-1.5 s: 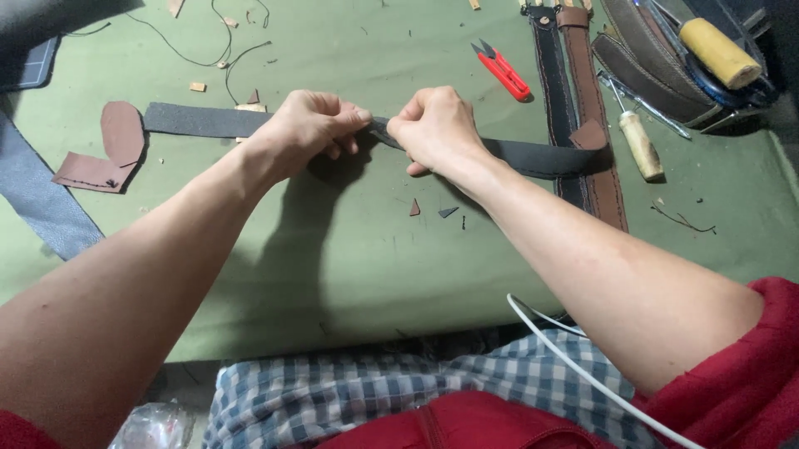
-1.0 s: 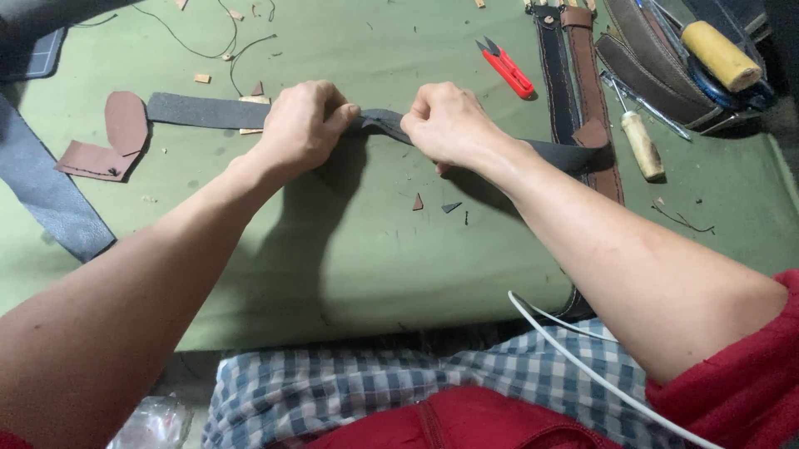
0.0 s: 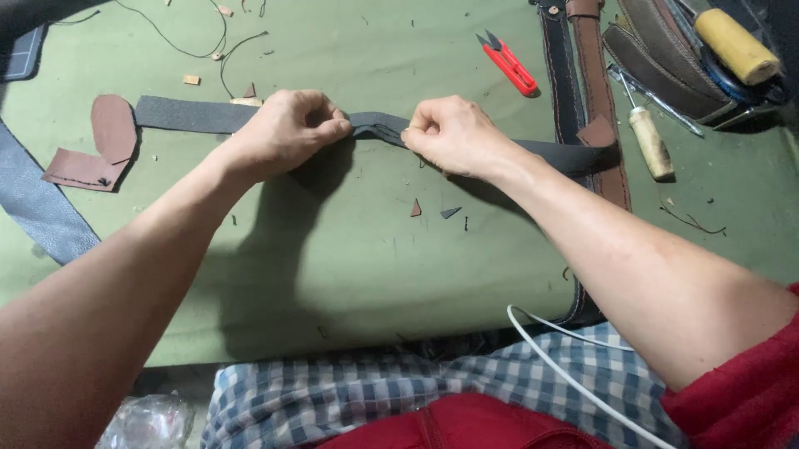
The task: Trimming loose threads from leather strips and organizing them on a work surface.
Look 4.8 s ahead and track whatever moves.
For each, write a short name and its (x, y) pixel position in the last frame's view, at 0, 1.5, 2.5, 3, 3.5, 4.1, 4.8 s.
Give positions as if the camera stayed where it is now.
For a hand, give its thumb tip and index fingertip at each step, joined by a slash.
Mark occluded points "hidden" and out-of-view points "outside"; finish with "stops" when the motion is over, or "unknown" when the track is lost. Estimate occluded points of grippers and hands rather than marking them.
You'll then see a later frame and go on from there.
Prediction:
long leather strip, brown with grey back: (377, 126) (380, 136) (395, 126) (394, 121) (397, 124) stops
red thread snips: (508, 66) (508, 66) (508, 66) (508, 66) (508, 66) (506, 63) (436, 198)
left hand: (346, 125)/(339, 129) (191, 87)/(193, 96) (376, 142)/(380, 131) (381, 138)/(382, 141) (395, 147)/(383, 146) (371, 148)/(381, 152) (364, 149)/(363, 147)
right hand: (416, 138)/(418, 152) (522, 148)/(550, 161) (416, 148)/(420, 139) (418, 143)/(408, 150) (417, 157)/(403, 166) (508, 87)/(522, 66) (438, 181)/(414, 206)

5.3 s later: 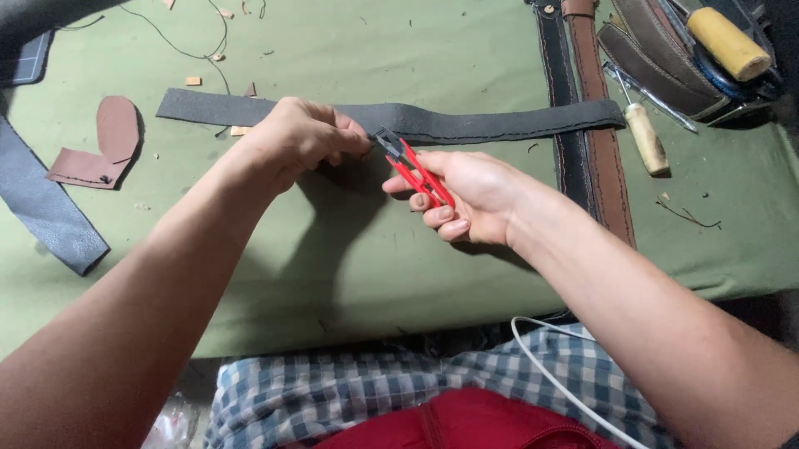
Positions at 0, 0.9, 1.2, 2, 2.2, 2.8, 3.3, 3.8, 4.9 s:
long leather strip, brown with grey back: (393, 118) (391, 116) (393, 115) (400, 121) (400, 121) (378, 133) (388, 90) (387, 108) (402, 108)
red thread snips: (416, 172) (403, 159) (405, 159) (493, 73) (495, 82) (542, 115) (547, 119) (575, 133) (638, 43)
left hand: (366, 145)/(362, 141) (366, 139)/(357, 138) (368, 139)/(358, 139) (270, 187)/(279, 198) (321, 133)/(329, 111) (256, 144)/(261, 128) (222, 35)/(234, 44) (197, 137)/(243, 124) (419, 140)/(391, 96)
right hand: (422, 150)/(391, 187) (401, 144)/(392, 172) (396, 144)/(396, 168) (489, 78)/(493, 100) (488, 84)/(494, 102) (527, 140)/(539, 121) (528, 144)/(550, 127) (561, 150)/(571, 145) (598, 60)/(608, 61)

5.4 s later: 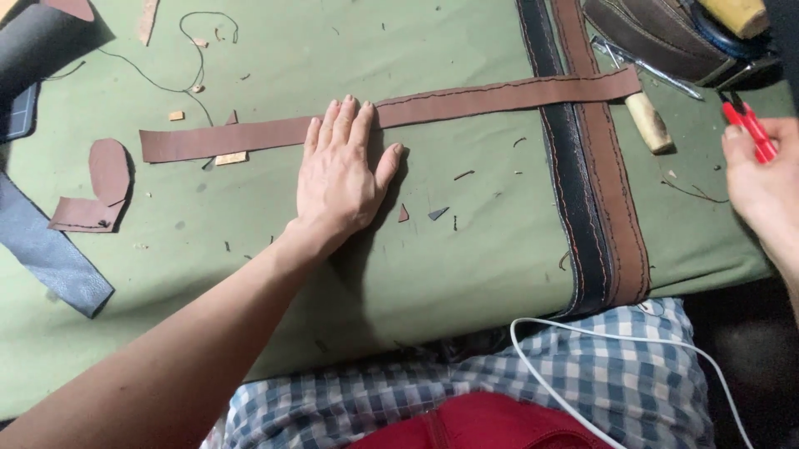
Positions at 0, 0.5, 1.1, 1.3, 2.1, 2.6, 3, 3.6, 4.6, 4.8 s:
long leather strip, brown with grey back: (390, 114) (384, 114) (386, 115) (383, 114) (384, 114) (382, 114) (380, 115) (389, 113) (417, 111) (412, 112)
red thread snips: (749, 126) (736, 131) (719, 138) stops
awl with pale wooden handle: (647, 121) (641, 113) (670, 118) (679, 119) stops
right hand: (735, 129)/(748, 131) (632, 129)/(664, 127) (616, 82)/(625, 64) (551, 110)/(573, 77) (547, 166)/(590, 114) (544, 126)/(581, 76) (460, 51)/(465, 31) (431, 72)/(451, 59) (432, 88)/(457, 60) (432, 88)/(456, 63)

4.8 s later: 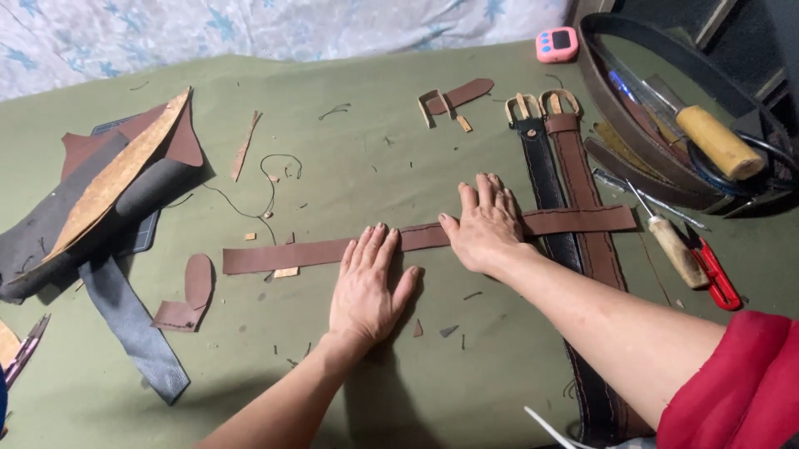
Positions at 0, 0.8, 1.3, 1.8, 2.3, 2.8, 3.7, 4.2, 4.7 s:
long leather strip, brown with grey back: (424, 237) (410, 238) (408, 239) (397, 241) (394, 241) (405, 239) (388, 242) stops
left hand: (419, 271)/(396, 233) (412, 274)/(390, 236) (409, 271)/(388, 234) (282, 267)/(278, 246) (253, 252)/(260, 247) (350, 273)/(329, 226) (387, 289)/(356, 244) stops
right hand: (442, 216)/(465, 193) (552, 211)/(537, 205) (460, 259)/(460, 228) (459, 259)/(459, 229) (459, 260)/(458, 230) (461, 260)/(461, 229) (452, 263)/(453, 226) (452, 264)/(452, 227) (521, 254)/(508, 231)

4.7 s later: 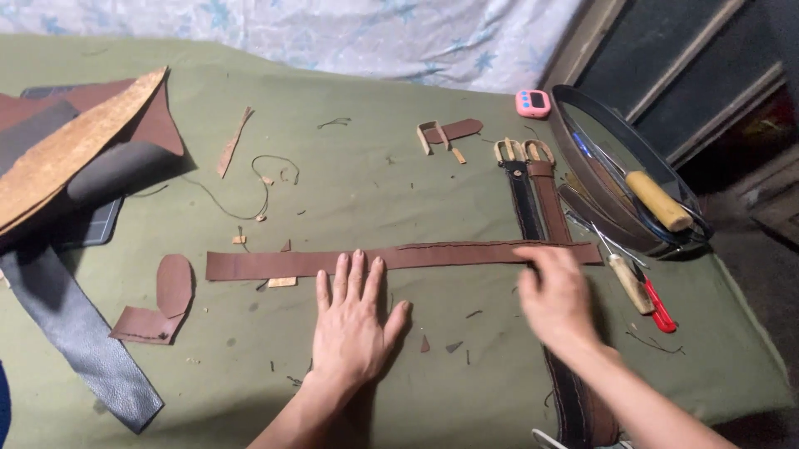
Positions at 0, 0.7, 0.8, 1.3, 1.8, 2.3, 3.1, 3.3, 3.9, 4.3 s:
long leather strip, brown with grey back: (409, 257) (423, 255) (423, 256) (424, 255) (429, 259) (452, 254) (464, 264) stops
left hand: (407, 305)/(376, 258) (410, 305)/(381, 258) (411, 304)/(382, 257) (412, 304)/(383, 258) (412, 305)/(381, 258) (411, 306)/(385, 259) (411, 306)/(383, 261) (411, 306)/(383, 261) (386, 275)/(359, 242) (177, 210)/(178, 199)
right hand: (530, 274)/(518, 253) (611, 297)/(615, 292) (607, 286)/(604, 274) (506, 265)/(504, 241) (521, 258)/(525, 256) (551, 234)/(569, 237) (468, 304)/(475, 258) (460, 300)/(469, 253) (441, 302)/(446, 252) (442, 301)/(448, 253)

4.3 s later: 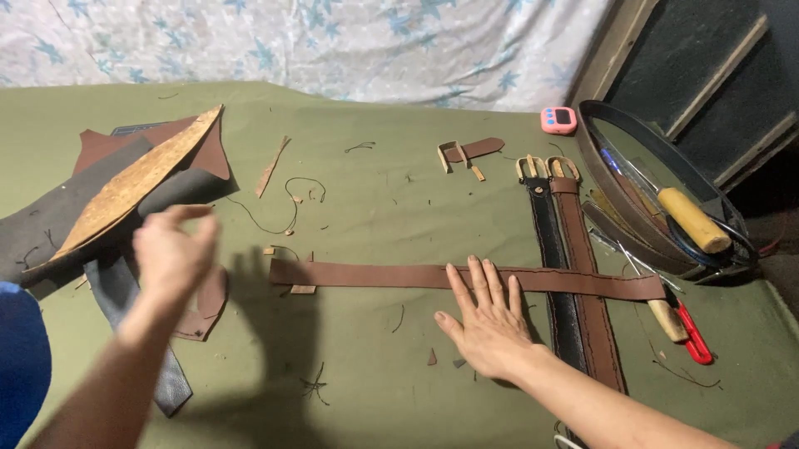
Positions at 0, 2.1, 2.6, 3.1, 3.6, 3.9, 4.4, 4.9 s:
long leather strip, brown with grey back: (464, 277) (432, 265) (435, 265) (450, 271) (471, 271) stops
black thread spool: hidden hidden hidden (164, 176) (408, 78) (394, 141) (365, 191) (293, 199)
right hand: (440, 311)/(450, 265) (425, 302)/(440, 262) (424, 302)/(439, 262) (434, 303)/(447, 260) (477, 186)/(470, 173) (454, 130)/(414, 156) (409, 198)/(416, 205) (446, 161)/(469, 174)

